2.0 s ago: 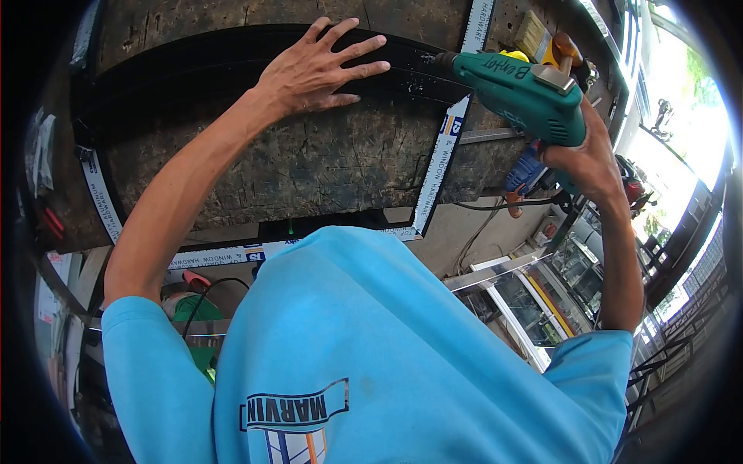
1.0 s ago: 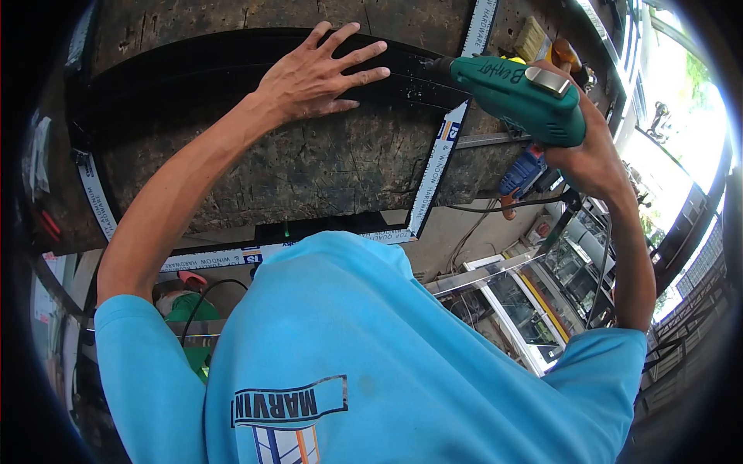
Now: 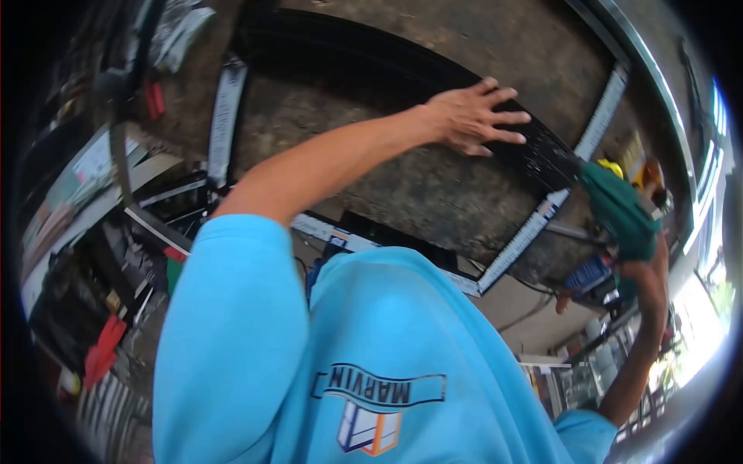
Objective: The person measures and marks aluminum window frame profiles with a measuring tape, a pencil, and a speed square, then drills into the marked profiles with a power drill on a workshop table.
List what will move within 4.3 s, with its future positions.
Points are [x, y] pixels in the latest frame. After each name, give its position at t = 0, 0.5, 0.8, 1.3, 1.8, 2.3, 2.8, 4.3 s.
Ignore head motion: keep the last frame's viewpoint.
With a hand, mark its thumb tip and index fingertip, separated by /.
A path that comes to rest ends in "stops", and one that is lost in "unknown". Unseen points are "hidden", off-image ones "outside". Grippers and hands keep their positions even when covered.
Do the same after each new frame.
green power drill: [621, 212] [463, 428] [221, 188] [221, 62] [235, 60] [239, 61] [231, 63] [211, 56]
left hand: [486, 151]/[522, 139] [332, 84]/[337, 13] [266, 69]/[279, 10] [267, 63]/[277, 17] [257, 59]/[270, 18] unknown
right hand: [628, 273]/[636, 211] outside/[508, 428] [212, 294]/[223, 165] [192, 123]/[231, 31] [209, 116]/[241, 25] [210, 117]/[249, 27] [211, 113]/[235, 28] [192, 104]/[220, 22]

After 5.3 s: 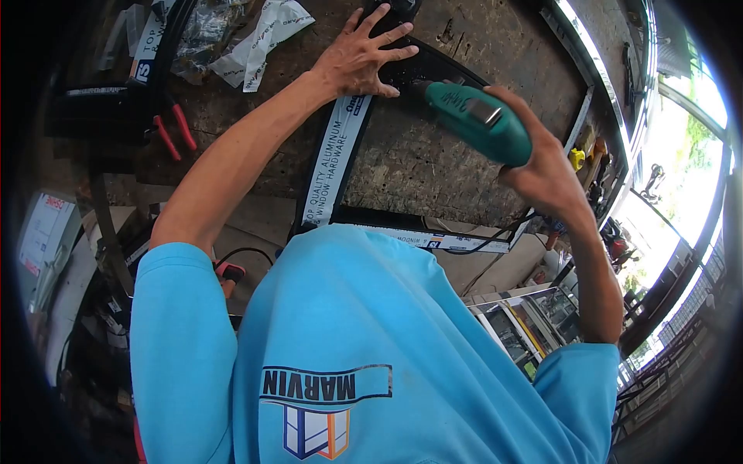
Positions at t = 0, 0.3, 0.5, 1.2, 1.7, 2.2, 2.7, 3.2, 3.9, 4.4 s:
green power drill: [482, 122] [536, 95] [530, 84] [522, 79] [521, 81] [515, 74] [507, 84] [505, 85] [575, 137] [552, 301]
right hand: [513, 171]/[496, 92] [556, 152]/[549, 79] [552, 138]/[548, 69] [543, 132]/[538, 64] [541, 132]/[537, 62] [536, 123]/[527, 56] [526, 130]/[518, 57] [528, 131]/[515, 53] [583, 198]/[580, 132] [530, 313]/[561, 298]

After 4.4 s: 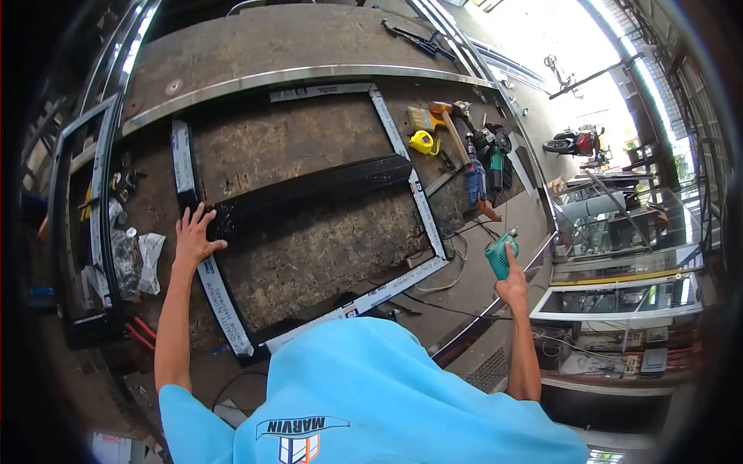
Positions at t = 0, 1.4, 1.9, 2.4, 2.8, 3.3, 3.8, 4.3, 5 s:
green power drill: [500, 255] [436, 173] stops
large black aluminum window frame: [323, 255] [319, 250] [283, 221] [118, 290] [63, 206] [79, 225] stops
small black aluminum window frame: [293, 142] [293, 142] [293, 142] [293, 142] [293, 142] [293, 142] [284, 150] [272, 167] [270, 184]
left hand: [223, 246]/[211, 215] [249, 333]/[212, 337] [215, 361]/[191, 370] [188, 376]/[191, 366] [105, 357]/[115, 362] [89, 327]/[102, 336] [168, 207]/[147, 219] [202, 183]/[167, 186] [198, 195]/[168, 198]
right hand: [496, 285]/[508, 243] [436, 240]/[451, 239] [443, 168]/[460, 146] [171, 63]/[175, 24] [215, 98]/[221, 71] [376, 287]/[385, 278] [388, 151]/[399, 136] [429, 116]/[440, 128] [421, 110]/[445, 129]

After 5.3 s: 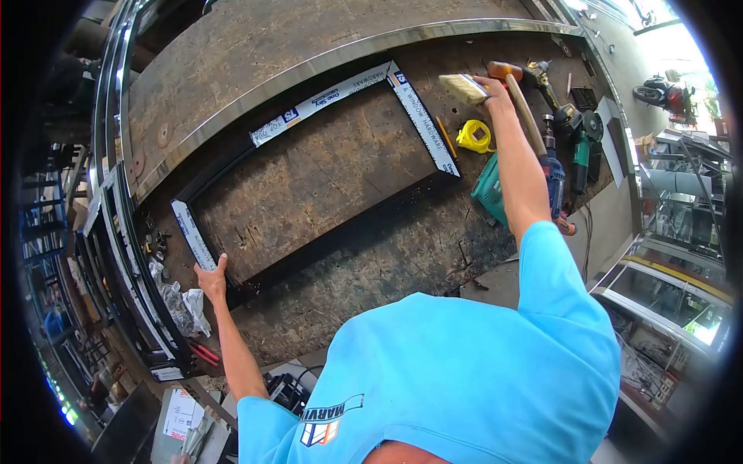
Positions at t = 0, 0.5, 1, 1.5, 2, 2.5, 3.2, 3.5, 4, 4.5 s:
small black aluminum window frame: [316, 177] [312, 164] [314, 158] [309, 160] [287, 158] [260, 135] [258, 117] [222, 136] [236, 130] [235, 127]
yellow paintbrush with red tip: [470, 88] [352, 311] [267, 325] [248, 367] [280, 320] [517, 317] [332, 220] [289, 161] [217, 300] [215, 310]
crumpled white protective film: [195, 310] [195, 310] [195, 310] [195, 310] [195, 310] [195, 310] [195, 310] [195, 310] [195, 310] [218, 387]
left hand: [222, 256]/[196, 262] [225, 253]/[197, 259] [217, 255]/[203, 252] [212, 261]/[202, 253] [173, 273]/[175, 262] [101, 270]/[112, 250] unknown
right hand: [476, 77]/[473, 84] [362, 295]/[364, 281] [279, 325]/[280, 324] [241, 366]/[246, 357] [280, 344]/[279, 337] [505, 289]/[511, 286] [311, 245]/[309, 242] [275, 183]/[263, 181] [211, 306]/[202, 304] [197, 317]/[192, 312]

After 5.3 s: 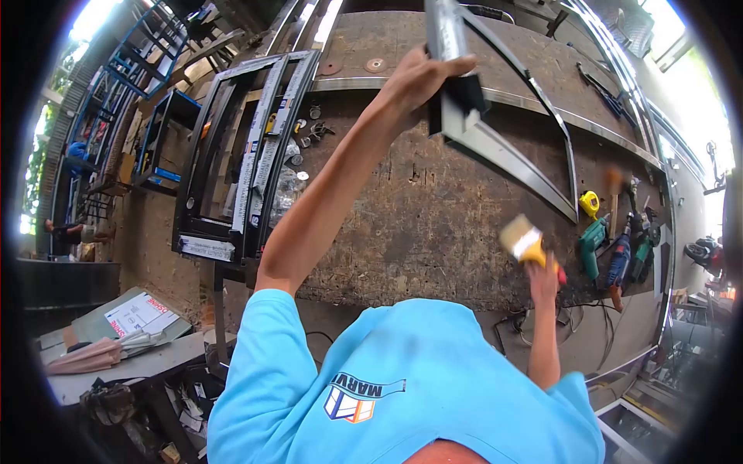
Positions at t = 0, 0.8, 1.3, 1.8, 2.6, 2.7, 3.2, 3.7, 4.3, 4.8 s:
small black aluminum window frame: [511, 110] [454, 187] [437, 213] [456, 217] stops
yellow paintbrush with red tip: [531, 247] [498, 371] [505, 363] [604, 197] [592, 178] stops
blue and orange drill with hole saw: [619, 260] [619, 260] [619, 260] [619, 260] [619, 260] [618, 264] [616, 261] [631, 279] [549, 388] [576, 383]
left hand: [471, 70]/[442, 63] [376, 212]/[350, 202] [344, 235]/[325, 224] [465, 266]/[458, 244] [509, 292]/[511, 269] [513, 290]/[511, 266] [512, 288]/[509, 263] [511, 289]/[510, 267] [505, 290]/[510, 267] [505, 291]/[512, 268]
right hand: [552, 260]/[547, 253] [524, 369]/[516, 370] [529, 351]/[523, 357] [605, 291]/[600, 281] [607, 297]/[615, 290] [612, 295]/[626, 283] [613, 295]/[628, 271] [633, 309]/[639, 285] [545, 427]/[560, 403] [557, 423]/[581, 405]

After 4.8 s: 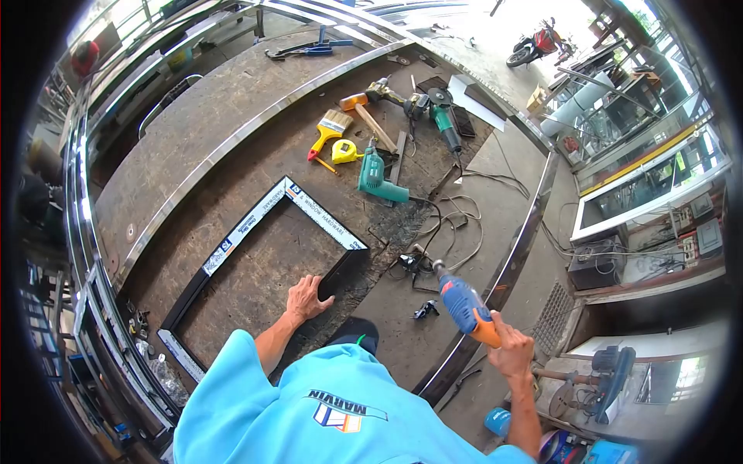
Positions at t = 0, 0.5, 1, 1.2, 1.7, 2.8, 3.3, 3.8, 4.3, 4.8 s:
blue and orange drill with hole saw: [464, 304] [496, 297] [425, 276] [388, 290] [348, 285] [332, 265] [344, 272] [336, 258] [327, 246] [340, 261]
left hand: [332, 299]/[320, 279] [336, 299]/[323, 276] [335, 297]/[331, 263] [335, 293]/[328, 261] [352, 277]/[371, 298] [347, 263]/[365, 280] [353, 268]/[371, 287] [345, 257]/[367, 278] [338, 254]/[359, 271] [342, 262]/[361, 287]
right hand: [492, 344]/[493, 313] [495, 354]/[523, 329] [432, 334]/[460, 314] [392, 352]/[413, 341] [364, 353]/[380, 353] [352, 335]/[377, 344] [360, 345]/[388, 355] [349, 320]/[383, 335] [333, 299]/[372, 326] [317, 305]/[344, 341]

